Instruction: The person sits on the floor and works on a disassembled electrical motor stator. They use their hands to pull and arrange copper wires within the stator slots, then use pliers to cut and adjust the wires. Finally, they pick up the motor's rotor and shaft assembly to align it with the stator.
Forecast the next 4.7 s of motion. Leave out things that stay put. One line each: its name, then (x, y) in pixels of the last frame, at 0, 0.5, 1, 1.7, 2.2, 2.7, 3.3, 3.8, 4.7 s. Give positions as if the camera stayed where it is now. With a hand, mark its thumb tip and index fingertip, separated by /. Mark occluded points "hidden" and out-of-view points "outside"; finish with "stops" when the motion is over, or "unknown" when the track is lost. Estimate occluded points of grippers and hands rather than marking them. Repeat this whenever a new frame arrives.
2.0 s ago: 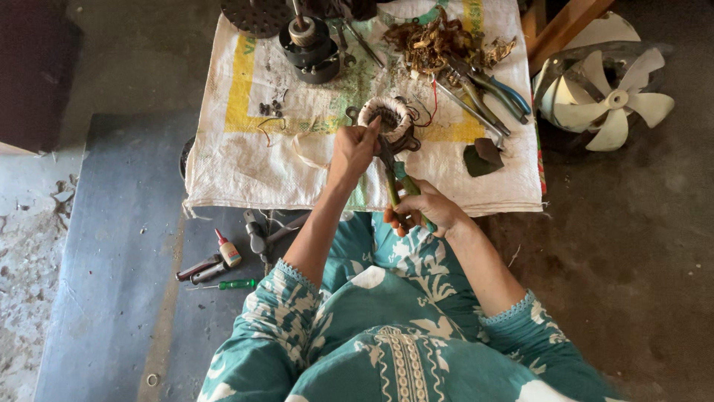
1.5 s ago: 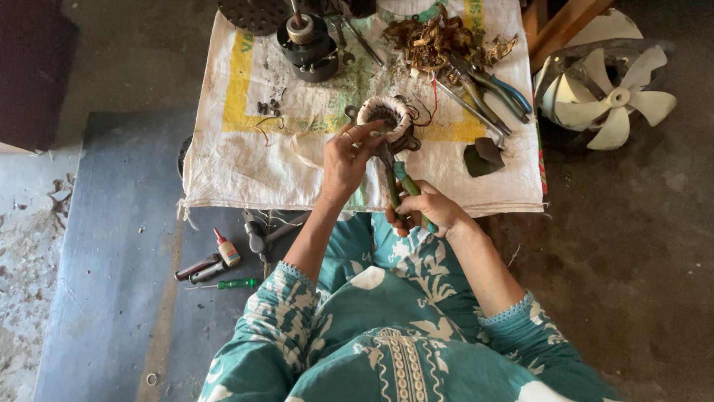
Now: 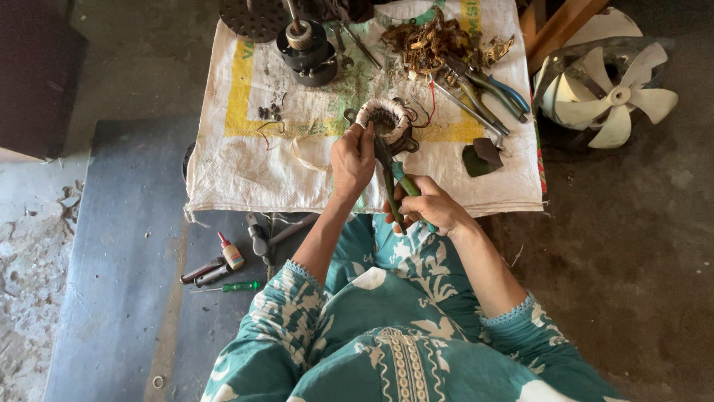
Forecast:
green-handled pliers: (396, 182) (396, 181) (394, 180) (392, 178) (451, 146) (435, 151) stops
left hand: (370, 126)/(364, 147) (370, 127)/(364, 149) (370, 128)/(364, 148) (367, 131)/(366, 146) (343, 133)/(331, 123) (378, 143)/(371, 139) (375, 142)/(369, 138) (374, 137)/(354, 121) (377, 147)/(363, 121)
right hand: (402, 207)/(397, 197) (400, 206)/(394, 197) (396, 201)/(392, 189) (388, 194)/(392, 203) (441, 165)/(447, 168) (401, 140)/(405, 127) (394, 155)/(392, 144) (389, 156)/(386, 140) (385, 157)/(383, 146)

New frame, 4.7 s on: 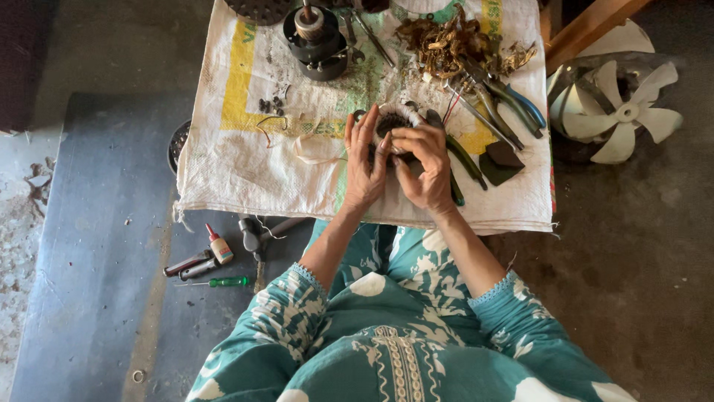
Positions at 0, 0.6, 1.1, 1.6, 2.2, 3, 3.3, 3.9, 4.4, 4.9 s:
left hand: (387, 139)/(375, 109) (387, 141)/(376, 111) (386, 143)/(375, 113) (360, 138)/(358, 110) (382, 148)/(389, 127) (382, 143)/(380, 127) (407, 168)/(371, 107) (408, 174)/(364, 104) stops
right hand: (397, 153)/(397, 140) (387, 152)/(393, 150) (402, 152)/(397, 146) (384, 151)/(388, 140) (394, 152)/(391, 144) (386, 151)/(391, 139) (453, 139)/(453, 123) (426, 157)/(432, 134) (423, 159)/(430, 139) (418, 155)/(430, 137)

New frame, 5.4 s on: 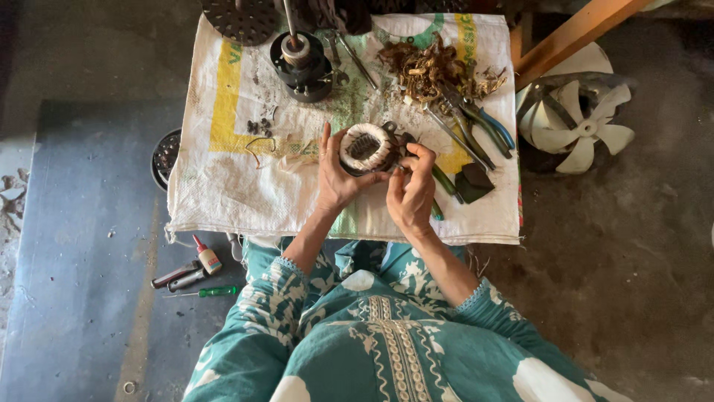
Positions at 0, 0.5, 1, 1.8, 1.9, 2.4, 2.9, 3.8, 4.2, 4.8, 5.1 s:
copper-wound motor stator: (368, 150) (373, 146) (364, 139) (372, 142) (372, 144) (375, 141) (374, 138) (377, 138) (380, 138) (378, 134) (377, 133)
left hand: (387, 176)/(346, 127) (357, 144)/(365, 133) (332, 135)/(369, 133) (339, 132)/(374, 133) (342, 131)/(378, 135) (343, 130)/(379, 137) (343, 129)/(379, 134) (351, 134)/(385, 137) (357, 138)/(383, 131) (352, 136)/(382, 126) (353, 136)/(382, 124)
right hand: (401, 169)/(412, 148) (413, 165)/(421, 141) (393, 179)/(413, 159) (350, 183)/(406, 122) (348, 180)/(396, 108) (351, 178)/(387, 103) (349, 164)/(379, 109) (354, 166)/(371, 115) (378, 174)/(396, 105) (403, 151)/(398, 108) (407, 148)/(399, 107)

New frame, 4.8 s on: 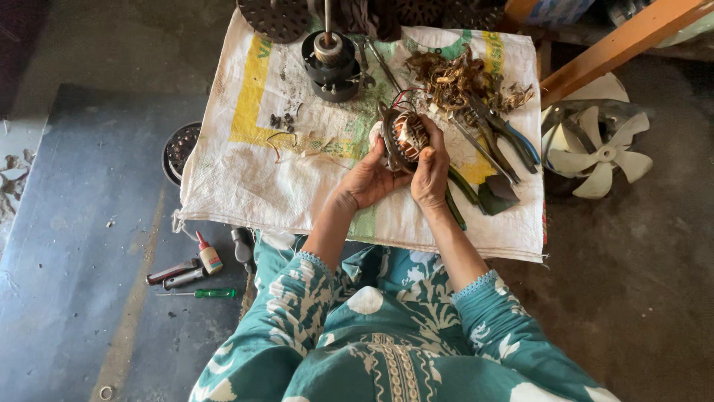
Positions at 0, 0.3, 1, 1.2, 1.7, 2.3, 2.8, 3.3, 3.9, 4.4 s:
copper-wound motor stator: (402, 138) (402, 137) (402, 136) (401, 136) (401, 137) (403, 135) (403, 134) (387, 139) stops
left hand: (377, 139)/(403, 135) (379, 138)/(404, 132) (373, 132)/(408, 133) (370, 129)/(411, 135) (370, 129)/(412, 137) (370, 127)/(413, 138) (365, 127)/(411, 135) (353, 129)/(401, 134) (360, 132)/(398, 135) (360, 132)/(400, 138)
right hand: (430, 152)/(423, 115) (433, 150)/(423, 116) (402, 156)/(423, 115) (399, 154)/(426, 115) (399, 151)/(423, 117) (390, 164)/(432, 114) (377, 167)/(430, 112) (435, 155)/(454, 118) (439, 145)/(450, 121) (439, 145)/(443, 124)

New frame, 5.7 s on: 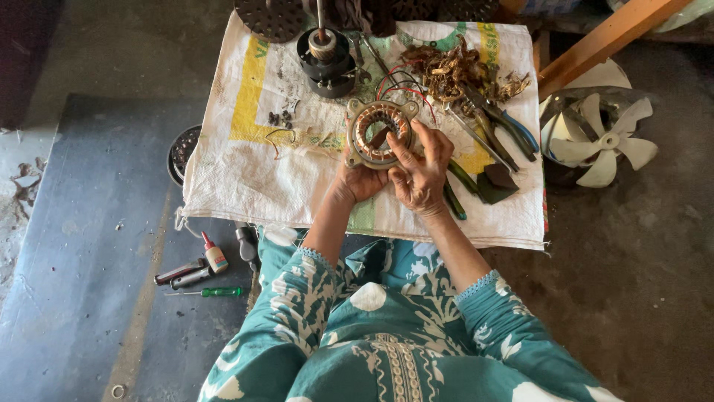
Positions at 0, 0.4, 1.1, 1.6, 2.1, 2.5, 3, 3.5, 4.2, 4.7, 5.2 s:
copper-wound motor stator: (380, 134) (387, 134) (397, 140) (397, 141) (400, 144) (403, 146) (407, 149) (408, 146) (409, 136) (410, 147) (407, 153)
rotor and shaft in black housing: (324, 48) (324, 48) (324, 48) (324, 48) (324, 48) (324, 48) (324, 48) (324, 48) (330, 41) (357, 116) (366, 126)
left hand: (350, 122)/(395, 123) (349, 120)/(396, 123) (365, 127)/(404, 130) (385, 157)/(385, 110) (369, 141)/(388, 113) (370, 143)/(392, 116) (368, 139)/(391, 125) (355, 91)/(321, 68) (350, 63)/(298, 17) (377, 137)/(328, 83) (384, 150)/(339, 91)
right hand: (390, 171)/(391, 135) (377, 177)/(375, 140) (385, 162)/(421, 117) (397, 162)/(424, 116) (403, 160)/(426, 115) (414, 154)/(426, 121) (422, 152)/(435, 123) (421, 145)/(434, 119) (419, 140)/(431, 115) (424, 145)/(438, 120) (420, 152)/(438, 123)

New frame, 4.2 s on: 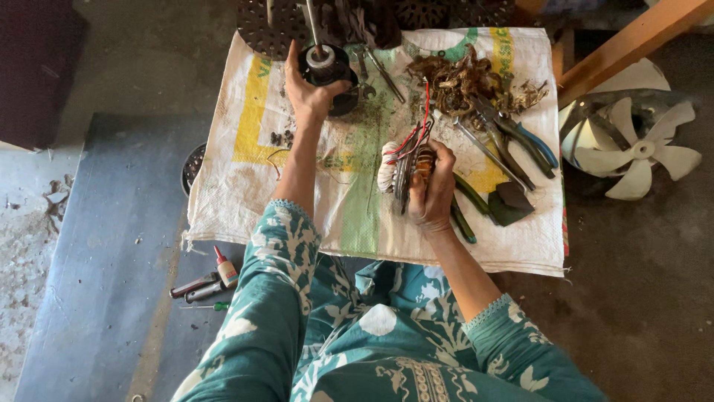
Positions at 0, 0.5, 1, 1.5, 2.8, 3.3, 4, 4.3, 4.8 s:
copper-wound motor stator: (406, 169) (407, 180) (403, 187) (412, 184) (412, 183) (413, 182) (406, 177) stops
rotor and shaft in black housing: (324, 64) (349, 150) (360, 159) (359, 160) (363, 158) (342, 158) (325, 153) (324, 156) (330, 167)
left hand: (347, 83)/(290, 39) (373, 167)/(320, 113) (381, 179)/(331, 121) (376, 181)/(335, 123) (377, 179)/(339, 130) (353, 180)/(321, 139) (291, 144)/(311, 124) (289, 147)/(315, 125) (295, 150)/(328, 126)
right hand: (415, 175)/(430, 143) (422, 181)/(438, 149) (417, 188)/(437, 154) (434, 182)/(446, 152) (434, 183)/(444, 153) (435, 182)/(445, 153) (410, 180)/(440, 152) (408, 180)/(438, 152) (404, 182)/(430, 152)

